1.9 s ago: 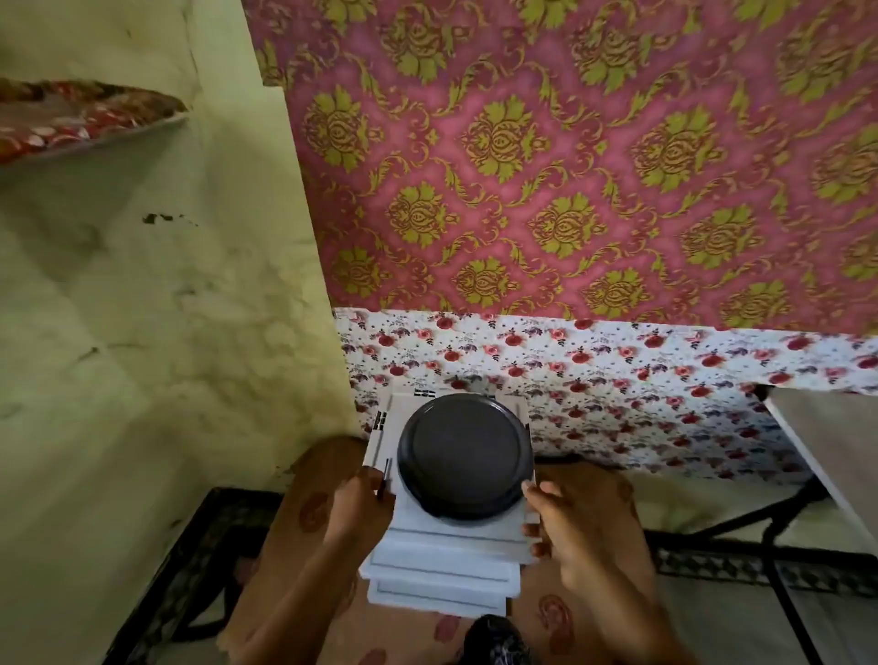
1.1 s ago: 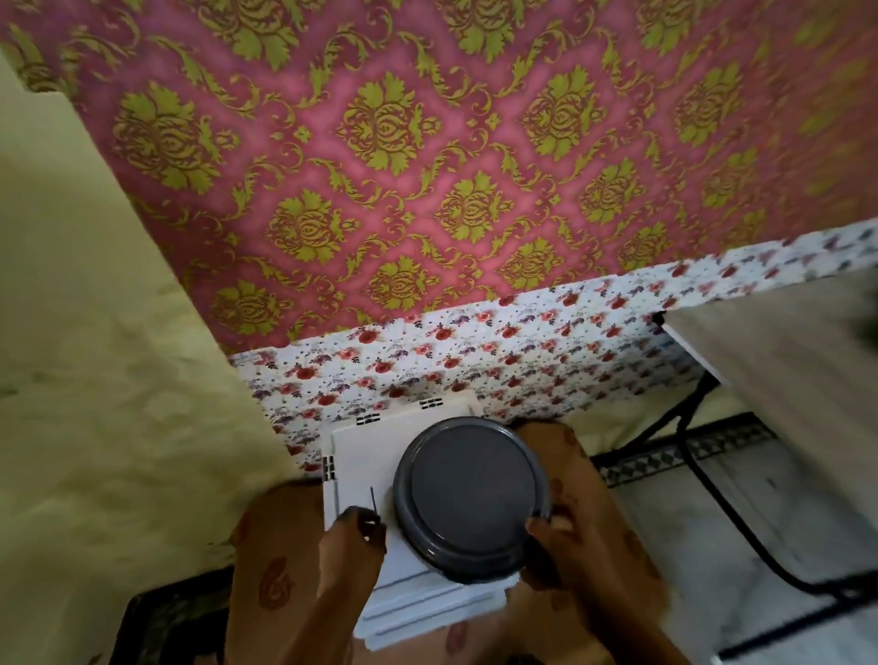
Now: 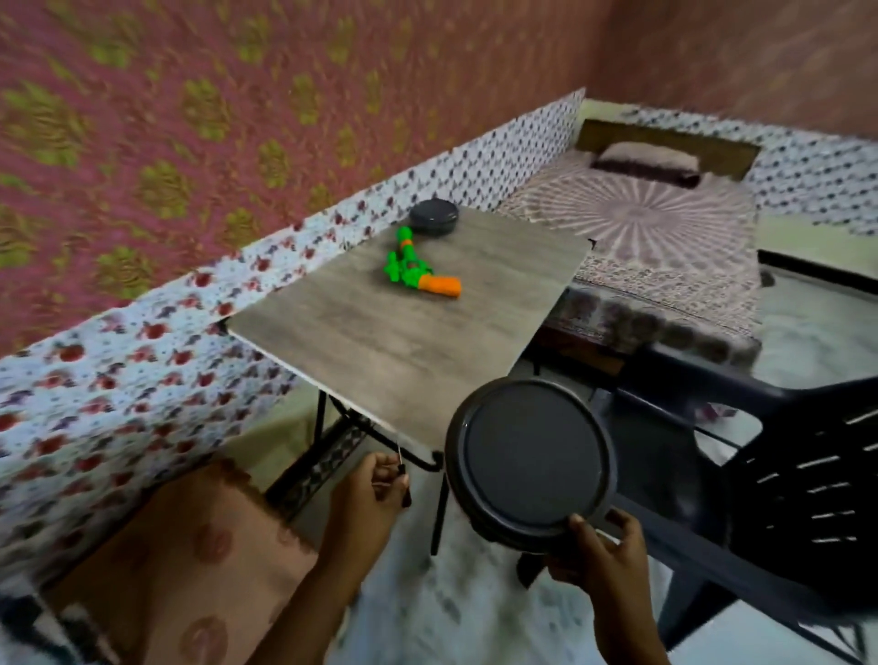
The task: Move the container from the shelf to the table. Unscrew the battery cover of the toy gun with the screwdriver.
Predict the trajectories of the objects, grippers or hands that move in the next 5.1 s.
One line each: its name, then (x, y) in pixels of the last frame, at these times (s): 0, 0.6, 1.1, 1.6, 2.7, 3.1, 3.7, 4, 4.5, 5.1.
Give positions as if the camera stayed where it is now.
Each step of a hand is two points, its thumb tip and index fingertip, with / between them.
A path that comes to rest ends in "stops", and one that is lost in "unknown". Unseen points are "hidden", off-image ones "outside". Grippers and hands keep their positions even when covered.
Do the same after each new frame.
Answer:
large round dark lidded container: (531, 463) (528, 350) (469, 274) (451, 253) (503, 243) (494, 245) stops
small black-handled screwdriver: (403, 474) (444, 345) (397, 307) (416, 292) (470, 252) (453, 272) (439, 284) (441, 287) (436, 262) (451, 263)
left hand: (402, 477)/(401, 465) (445, 347)/(442, 338) (399, 311)/(396, 300) (416, 296)/(412, 288) (472, 253)/(468, 249) (453, 278)/(453, 266) (442, 287)/(437, 281) (440, 293)/(439, 281) (437, 264)/(441, 262) (456, 266)/(436, 260)
right hand: (572, 511)/(590, 501) (561, 375)/(570, 371) (500, 278)/(504, 278) (481, 248)/(483, 250) (534, 233)/(537, 247) (490, 262)/(493, 263) (450, 274)/(449, 275) (447, 272)/(449, 274) (447, 267)/(450, 271) (453, 257)/(455, 263)

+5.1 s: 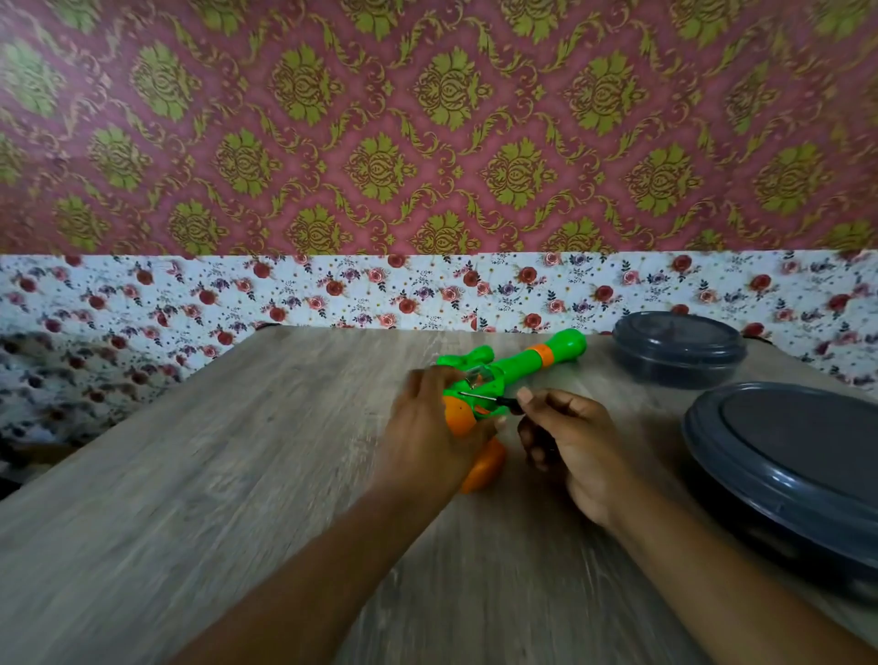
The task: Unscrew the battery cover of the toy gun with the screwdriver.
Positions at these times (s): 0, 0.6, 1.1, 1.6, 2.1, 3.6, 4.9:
small black-handled screwdriver: (499, 400) (521, 400) (512, 404) (530, 392) (487, 411) (467, 430) (479, 426)
green and orange toy gun: (479, 381) (471, 376) (455, 362) (462, 352) (474, 349) (466, 348) (475, 350)
orange battery cover: (470, 446) (473, 450) (443, 426) (444, 416) (456, 422) (449, 428) (455, 435)
left hand: (502, 414)/(464, 371) (479, 408)/(443, 427) (441, 384)/(439, 389) (399, 371)/(450, 386) (400, 365)/(463, 381) (393, 364)/(436, 379) (413, 370)/(450, 382)
right hand: (516, 391)/(513, 409) (534, 402)/(529, 399) (532, 386)/(512, 404) (548, 388)/(531, 390) (487, 396)/(485, 404) (455, 430)/(454, 430) (462, 419)/(463, 424)

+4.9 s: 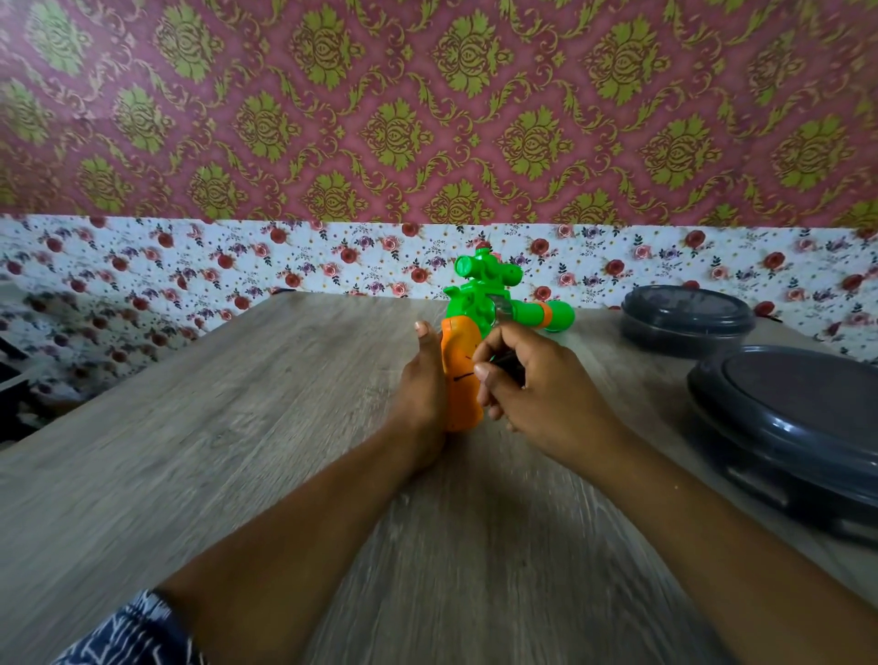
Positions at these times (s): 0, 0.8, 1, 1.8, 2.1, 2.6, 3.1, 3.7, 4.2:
right hand: (472, 361)/(473, 365) (469, 359)/(478, 364) (481, 344)/(504, 371) (482, 350)/(500, 377) (480, 361)/(479, 363) (479, 376)/(473, 376) (476, 361)/(486, 375) (476, 358)/(502, 385) (468, 358)/(478, 370)

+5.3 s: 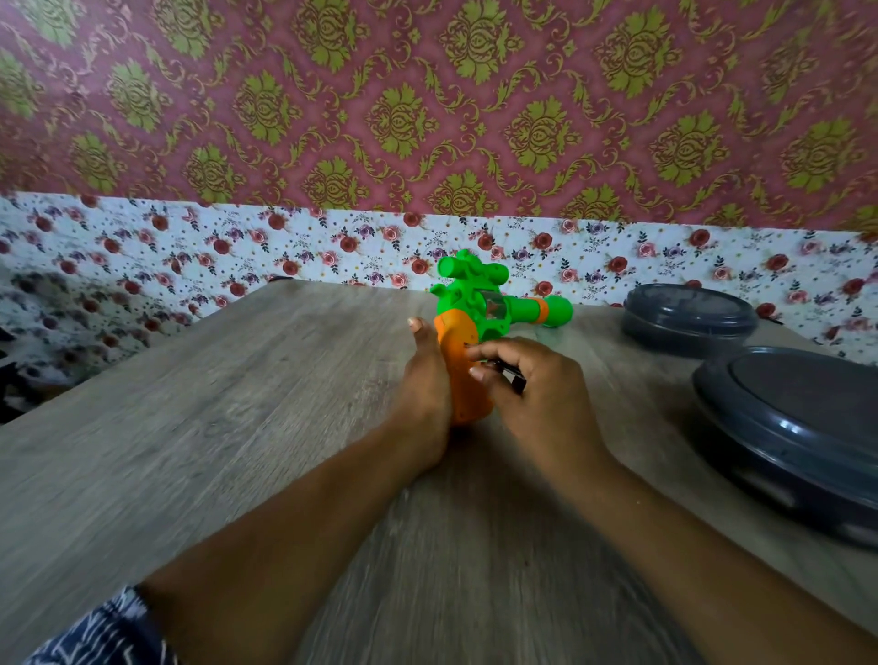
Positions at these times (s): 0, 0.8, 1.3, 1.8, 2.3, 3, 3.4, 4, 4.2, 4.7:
small black-handled screwdriver: (502, 367) (507, 382) (500, 385) (498, 384) (583, 399) (568, 360) (506, 391) hidden hidden hidden
orange battery cover: (465, 377) (473, 364) (474, 362) (474, 361) (475, 377) (479, 391) (475, 374) (495, 352) (585, 337) (559, 393)
left hand: (415, 306)/(459, 336) (428, 316)/(479, 332) (435, 316)/(480, 334) (431, 317)/(480, 333) (429, 315)/(468, 334) (491, 368)/(479, 346) (434, 312)/(486, 337) (431, 308)/(496, 335) (427, 310)/(481, 338) (432, 314)/(487, 343)
right hand: (470, 365)/(461, 349) (473, 376)/(461, 376) (472, 374)/(464, 371) (469, 378)/(462, 372) (566, 413)/(563, 418) (552, 341)/(533, 354) (472, 387)/(481, 379) (471, 364)/(490, 375) (560, 357)/(586, 376) (559, 383)/(588, 379)

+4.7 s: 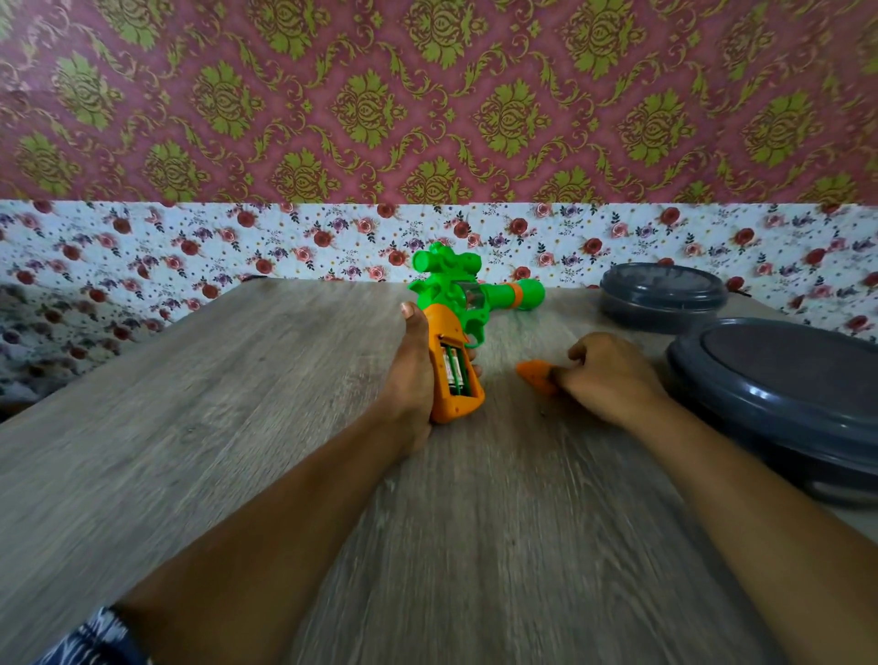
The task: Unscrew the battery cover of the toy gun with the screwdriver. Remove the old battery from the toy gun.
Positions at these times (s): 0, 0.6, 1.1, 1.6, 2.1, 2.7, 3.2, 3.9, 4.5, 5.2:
small black-handled screwdriver: hidden (556, 300) (471, 312) (465, 329) (475, 304) (489, 304) (476, 342) (497, 319) (482, 360) (588, 368)
green and orange toy gun: (458, 299) (449, 300) (441, 294) (442, 296) (449, 295) (457, 297) stops
black and copper AA battery: (461, 370) (455, 362) (452, 363) (451, 364) (458, 369) (461, 374) (454, 364) (465, 360) (463, 367) (580, 400)
left hand: (409, 304)/(466, 331) (397, 302)/(449, 323) (396, 299)/(465, 326) (404, 305)/(463, 319) (427, 305)/(461, 314) (459, 326)/(463, 323) (419, 299)/(456, 318) (426, 322)/(454, 332) (421, 323)/(447, 333) (421, 320)/(455, 339)
right hand: (539, 366)/(567, 360) (531, 304)/(531, 313) (458, 315)/(457, 304) (451, 326)/(452, 325) (458, 304)/(464, 298) (480, 298)/(484, 292) (467, 343)/(450, 341) (476, 321)/(486, 324) (450, 379)/(464, 371) (571, 407)/(565, 398)

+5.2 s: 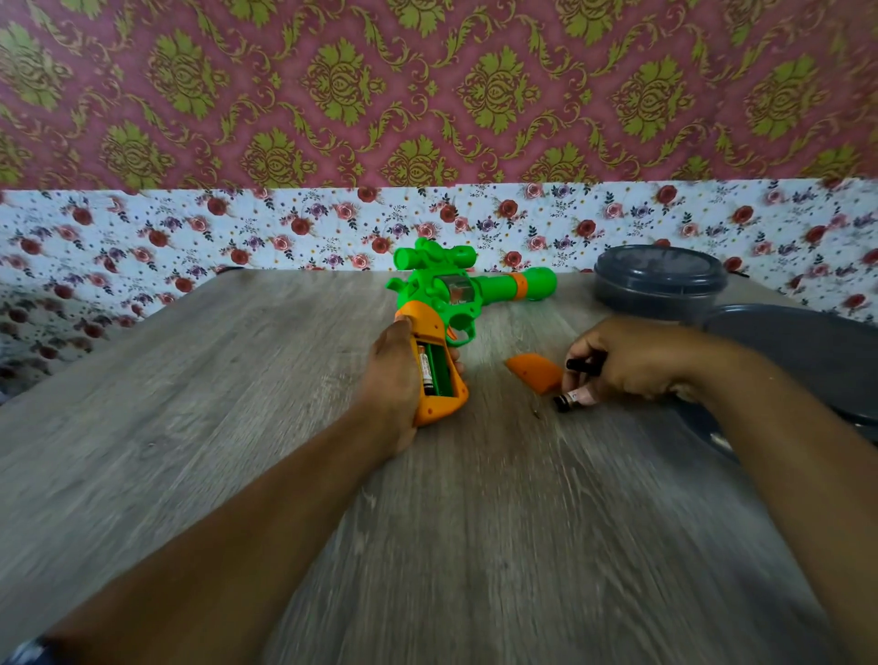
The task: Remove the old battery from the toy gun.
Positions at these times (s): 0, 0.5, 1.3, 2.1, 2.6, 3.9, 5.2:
small black-handled screwdriver: (584, 363) (578, 301) (469, 320) (485, 313) (474, 315) (479, 344) (587, 364)
black and copper AA battery: (427, 370) (430, 371) (433, 372) (441, 376) (438, 374) (445, 380) (558, 389)
left hand: (403, 315)/(442, 334) (406, 316)/(438, 330) (421, 323)/(449, 334) (427, 305)/(454, 318) (430, 311)/(460, 325) (452, 336)/(458, 332) (410, 304)/(446, 324)
right hand: (567, 405)/(560, 396) (559, 308)/(568, 318) (452, 320)/(444, 321) (474, 307)/(460, 317) (463, 308)/(452, 317) (446, 366)/(443, 356) (585, 393)/(593, 385)

